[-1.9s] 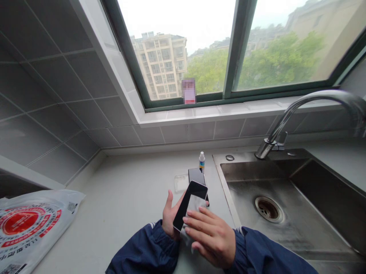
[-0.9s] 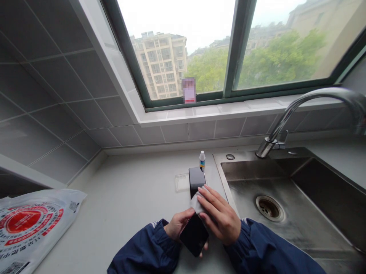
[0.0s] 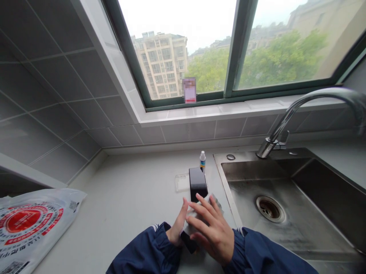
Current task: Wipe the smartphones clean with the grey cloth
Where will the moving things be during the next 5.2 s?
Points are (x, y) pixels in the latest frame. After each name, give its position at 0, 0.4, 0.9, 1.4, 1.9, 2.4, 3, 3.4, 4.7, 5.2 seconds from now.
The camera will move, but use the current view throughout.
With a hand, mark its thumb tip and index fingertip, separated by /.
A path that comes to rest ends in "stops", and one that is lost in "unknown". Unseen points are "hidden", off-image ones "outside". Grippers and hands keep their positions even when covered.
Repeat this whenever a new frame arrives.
lilac smartphone: (195, 228) (195, 226) (193, 220) (192, 214) (180, 211) (183, 208) (196, 219) (195, 219) (195, 217) (197, 230)
grey cloth: (201, 214) (201, 212) (200, 204) (208, 210) (210, 200) (212, 197) (219, 190) (204, 207) (192, 226) (195, 208)
right hand: (192, 233)/(188, 219) (192, 236)/(187, 218) (201, 219)/(192, 203) (211, 204)/(203, 198) (217, 192)/(214, 190) (219, 187)/(216, 185) (229, 182)/(226, 180) (200, 235)/(192, 230) (190, 262)/(181, 228) (197, 228)/(191, 202)

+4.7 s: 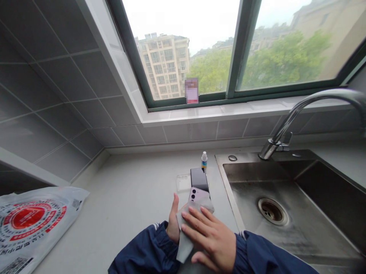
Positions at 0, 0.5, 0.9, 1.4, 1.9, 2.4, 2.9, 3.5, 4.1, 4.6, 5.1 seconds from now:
lilac smartphone: (197, 217) (199, 230) (198, 230) (191, 213) (195, 215) (198, 229) (192, 213) (194, 215) (194, 217) (185, 207) (185, 208)
grey cloth: (194, 226) (197, 208) (198, 211) (189, 232) (192, 225) (197, 207) (190, 224) (192, 231) (196, 210) (190, 220) (190, 222)
left hand: (177, 192)/(205, 201) (184, 199)/(208, 197) (183, 198)/(207, 198) (171, 190)/(201, 197) (177, 193)/(202, 198) (186, 201)/(205, 197) (174, 192)/(200, 194) (175, 193)/(203, 198) (181, 195)/(201, 191) (171, 188)/(192, 187) (171, 189)/(195, 187)
right hand: (191, 262)/(182, 228) (198, 228)/(193, 203) (196, 234)/(191, 206) (189, 269)/(179, 236) (190, 257)/(182, 224) (197, 228)/(195, 200) (190, 258)/(183, 223) (189, 265)/(181, 229) (196, 231)/(193, 203) (191, 260)/(183, 233) (194, 258)/(183, 239)

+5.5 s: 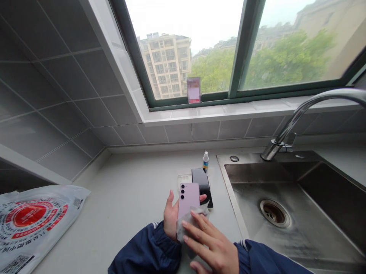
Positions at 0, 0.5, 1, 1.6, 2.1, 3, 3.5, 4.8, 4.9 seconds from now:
lilac smartphone: (189, 211) (196, 219) (200, 238) (192, 215) (193, 213) (200, 232) (196, 229) (194, 212) (194, 212)
grey cloth: (193, 225) (197, 218) (201, 212) (193, 231) (193, 230) (200, 210) (202, 207) (196, 224) (196, 224)
left hand: (173, 190)/(203, 196) (183, 194)/(205, 197) (191, 203)/(208, 200) (175, 190)/(199, 193) (171, 191)/(200, 194) (192, 210)/(208, 202) (184, 196)/(207, 199) (174, 194)/(203, 201) (175, 195)/(203, 200)
right hand: (193, 263)/(184, 238) (198, 238)/(190, 214) (201, 225)/(196, 201) (191, 268)/(182, 234) outside/(180, 237) (202, 226)/(196, 203) (214, 211)/(205, 198) (195, 246)/(188, 235) (195, 247)/(188, 234)

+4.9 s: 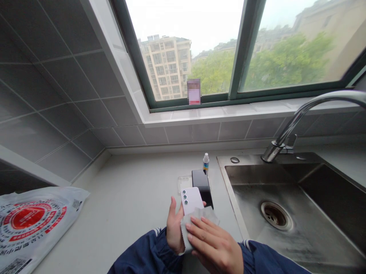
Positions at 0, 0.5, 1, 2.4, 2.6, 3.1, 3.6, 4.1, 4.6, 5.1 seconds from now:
lilac smartphone: (194, 215) (198, 219) (201, 222) (196, 220) (198, 222) (200, 237) (199, 236) (187, 215) (172, 192) (180, 184)
grey cloth: (197, 227) (198, 232) (198, 232) (195, 219) (196, 214) (199, 206) (195, 204) (204, 206) (216, 215) (214, 215)
left hand: (175, 197)/(203, 203) (179, 199)/(203, 197) (181, 200)/(205, 201) (183, 197)/(207, 207) (184, 197)/(207, 204) (188, 207)/(209, 203) (186, 207)/(210, 207) (173, 192)/(193, 189) (166, 183)/(175, 176) (185, 180)/(177, 169)
right hand: (195, 251)/(188, 238) (196, 252)/(188, 239) (199, 245)/(190, 235) (198, 247)/(188, 230) (197, 249)/(188, 223) (203, 229)/(196, 206) (210, 221)/(200, 203) (214, 207)/(210, 201) (218, 215)/(213, 213) (217, 217)/(210, 215)

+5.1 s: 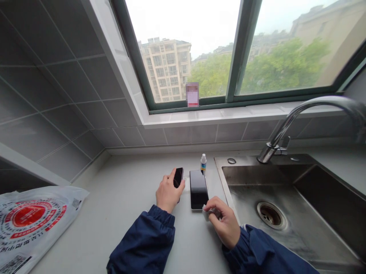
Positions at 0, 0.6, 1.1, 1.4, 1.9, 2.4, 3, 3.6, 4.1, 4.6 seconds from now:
large black smartphone: (198, 189) (198, 189) (198, 189) (198, 189) (199, 189) (200, 189) (193, 201) (193, 208) (195, 209) (195, 212)
grey cloth: (209, 212) (216, 212) (213, 217) (213, 215) (211, 219) (213, 217) (213, 229) (217, 206) (219, 208) (216, 206)
right hand: (212, 214)/(206, 212) (216, 209)/(208, 202) (208, 208)/(205, 193) (207, 205)/(206, 192) (204, 201)/(202, 197) (209, 198)/(206, 195) (201, 215)/(199, 214) (219, 201)/(213, 190) (218, 192)/(214, 186) (218, 192)/(214, 184)

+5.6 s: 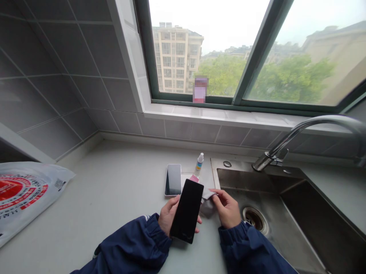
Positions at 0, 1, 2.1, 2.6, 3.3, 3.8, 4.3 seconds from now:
large black smartphone: (187, 211) (189, 214) hidden (190, 225) (186, 213) (190, 227) (188, 217)
grey cloth: (208, 203) (190, 196) (197, 202) (194, 200) (183, 237) (196, 203) (183, 225)
left hand: (180, 194)/(200, 201) (180, 191)/(200, 194) unknown
right hand: (213, 194)/(211, 191) (190, 225)/(188, 200) (190, 227)/(189, 199) (191, 226)/(189, 199) (178, 272)/(170, 236) (191, 226)/(192, 197) (181, 264)/(175, 225)

